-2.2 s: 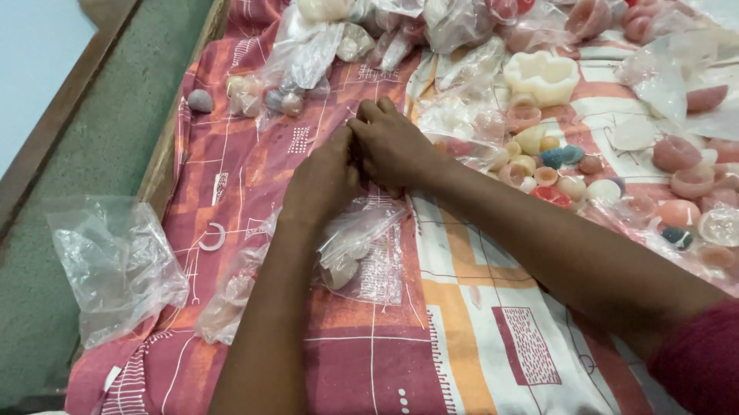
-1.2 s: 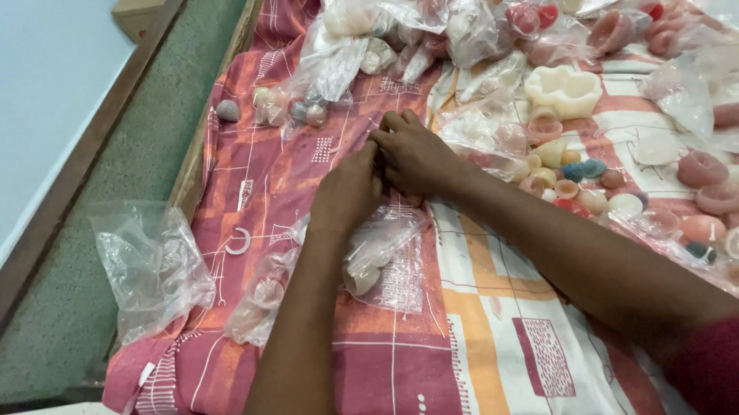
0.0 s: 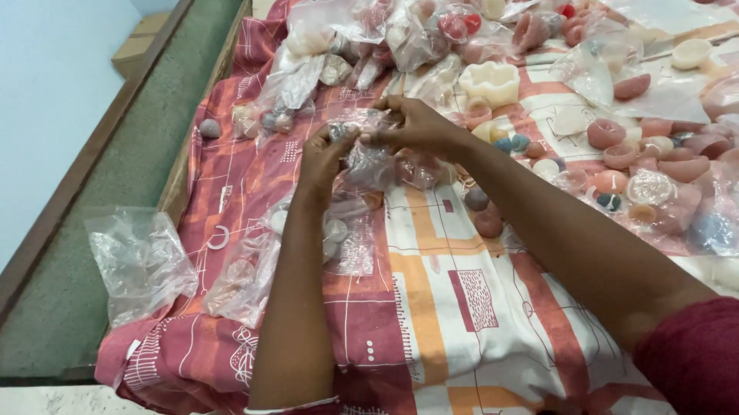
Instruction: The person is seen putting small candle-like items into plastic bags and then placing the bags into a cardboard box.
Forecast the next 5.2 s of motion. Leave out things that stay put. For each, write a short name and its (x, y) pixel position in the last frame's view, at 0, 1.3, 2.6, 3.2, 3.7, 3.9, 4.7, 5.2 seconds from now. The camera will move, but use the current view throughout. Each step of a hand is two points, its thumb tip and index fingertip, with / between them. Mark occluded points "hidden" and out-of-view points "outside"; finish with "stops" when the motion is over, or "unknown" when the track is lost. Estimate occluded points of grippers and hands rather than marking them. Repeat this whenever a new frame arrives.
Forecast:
clear bag of dark grey candles: (367, 159) (361, 144) (342, 153) outside outside outside hidden hidden
small clear bag of off-white candles: (342, 231) (342, 231) (342, 231) (342, 231) (342, 231) (342, 231) (342, 231) (330, 250)
left hand: (356, 131)/(352, 136) (335, 123)/(329, 120) (336, 138)/(327, 130) outside outside outside (306, 317)/(294, 285) (345, 296)/(327, 255)
right hand: (368, 139)/(372, 117) (372, 109)/(365, 104) (349, 128)/(332, 106) outside outside outside (334, 279)/(333, 253) (368, 252)/(339, 250)

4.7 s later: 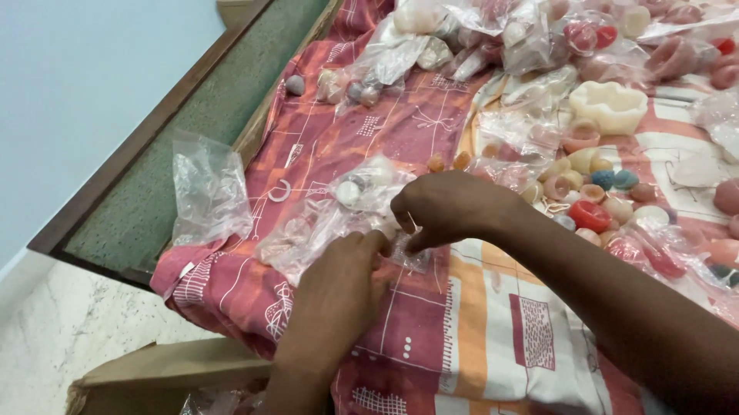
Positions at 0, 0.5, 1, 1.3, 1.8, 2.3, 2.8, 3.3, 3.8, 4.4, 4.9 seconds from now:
small clear bag of off-white candles: (393, 236) (408, 227) (436, 199) (445, 177) (442, 179) (424, 168) (163, 329) outside hidden hidden hidden
clear bag of white and grey candles: (364, 190) (364, 190) (364, 190) (364, 190) (364, 190) (364, 190) (364, 190) (364, 190) (364, 190) (400, 197) (446, 161)
left hand: (382, 280)/(377, 248) (421, 272)/(413, 230) (430, 134)/(420, 140) (434, 112)/(427, 121) (430, 167)/(435, 152) (408, 146)/(422, 159) (162, 320)/(147, 298) outside (130, 356)/(139, 342) (392, 188)/(385, 163) (445, 177)/(437, 127)
right hand: (410, 254)/(415, 230) (446, 239)/(418, 229) (471, 195)/(444, 176) (469, 134)/(445, 143) (467, 149)/(470, 148) (444, 144)/(442, 141) (173, 318)/(132, 316) outside (158, 368)/(154, 350) (398, 225)/(378, 164) (437, 143)/(441, 147)

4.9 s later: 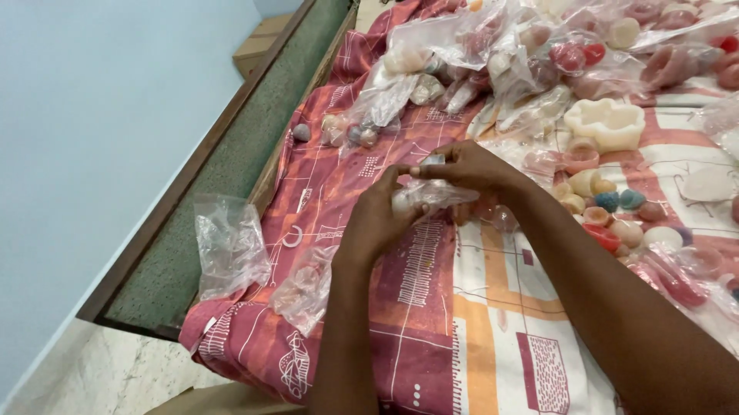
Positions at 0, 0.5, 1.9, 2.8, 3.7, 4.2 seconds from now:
clear bag of white and grey candles: (427, 194) (411, 196) (404, 206) (407, 209) (355, 237) outside
left hand: (423, 212)/(412, 164) (395, 181)/(395, 181) (379, 184)/(379, 178) (399, 193)/(386, 181) (327, 236)/(320, 216) outside
right hand: (417, 177)/(424, 178) (421, 164)/(413, 153) (419, 174)/(409, 168) (411, 185)/(406, 178) (362, 200)/(353, 193) outside

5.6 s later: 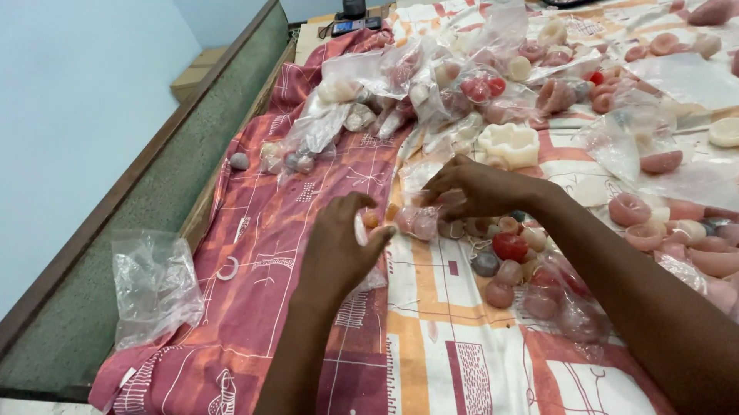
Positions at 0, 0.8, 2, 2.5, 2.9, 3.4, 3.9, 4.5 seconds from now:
clear bag of pink cup candles: (367, 256) (342, 263) (342, 263) (342, 263) (342, 263) (345, 283) (364, 271) (428, 238)
small clear bag of round pink candles: (423, 220) (430, 218) (405, 225) (284, 381) outside hidden hidden hidden
left hand: (394, 234)/(372, 207) (413, 192)/(414, 187) (384, 187)/(386, 184) (283, 358)/(269, 323) outside (308, 343)/(295, 308) (378, 235)/(366, 233) (399, 222)/(397, 211)
right hand: (444, 221)/(423, 206) (439, 187)/(425, 178) (420, 200)/(408, 186) (323, 318)/(309, 318) outside (327, 339)/(319, 325) (381, 283)/(385, 235) (447, 211)/(439, 192)

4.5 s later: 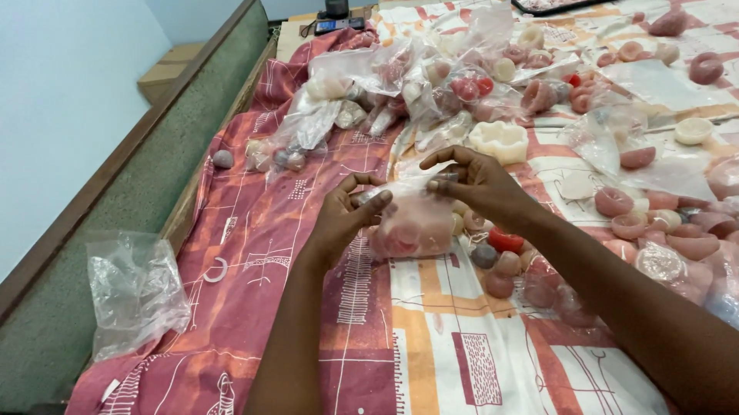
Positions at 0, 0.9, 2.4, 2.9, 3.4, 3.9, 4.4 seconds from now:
clear bag of pink cup candles: (411, 219) (418, 227) outside hidden hidden hidden hidden
clear bag of white and red candles: (421, 198) (421, 198) (421, 198) (421, 198) (421, 198) (452, 210) (493, 217)
clear bag of red and pink candles: (554, 290) (554, 290) (554, 290) (554, 290) (554, 290) (550, 312) (535, 268)
left hand: (385, 197)/(382, 187) (378, 202)/(378, 189) outside outside/(207, 391) (442, 226)/(424, 193) (455, 189)/(457, 185) (547, 248)/(546, 227)
right hand: (432, 184)/(424, 168) (439, 191)/(427, 182) outside outside (511, 230)/(514, 213) (567, 289)/(562, 263) (563, 225)/(551, 214)

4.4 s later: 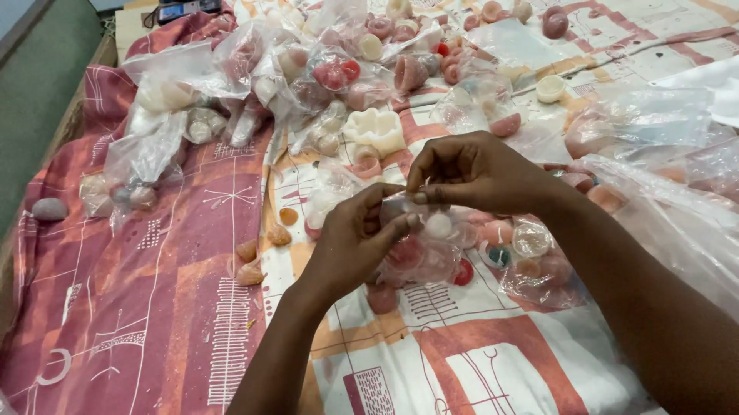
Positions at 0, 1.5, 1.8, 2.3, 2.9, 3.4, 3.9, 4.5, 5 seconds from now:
clear bag of white and red candles: (330, 198) (330, 198) (330, 198) (332, 215) (375, 230) (373, 236) (384, 218) (377, 209) (358, 204)
clear bag of red and pink candles: (416, 248) (425, 179) (414, 214) (466, 238) (437, 241) (439, 244) (443, 248) stops
left hand: (416, 228)/(415, 203) (381, 240)/(339, 175) (393, 221)/(366, 160) (345, 219)/(331, 197) (356, 197)/(353, 177) (363, 201)/(358, 186) (350, 202)/(351, 179) (363, 197)/(359, 191) (343, 192)/(338, 189)
right hand: (425, 199)/(413, 189) (442, 147)/(431, 143) (426, 184)/(416, 192) (457, 186)/(467, 199) (415, 214)/(393, 192) (411, 215)/(409, 200) (428, 181)/(409, 183) (434, 188)/(423, 162) (435, 244)/(418, 210)

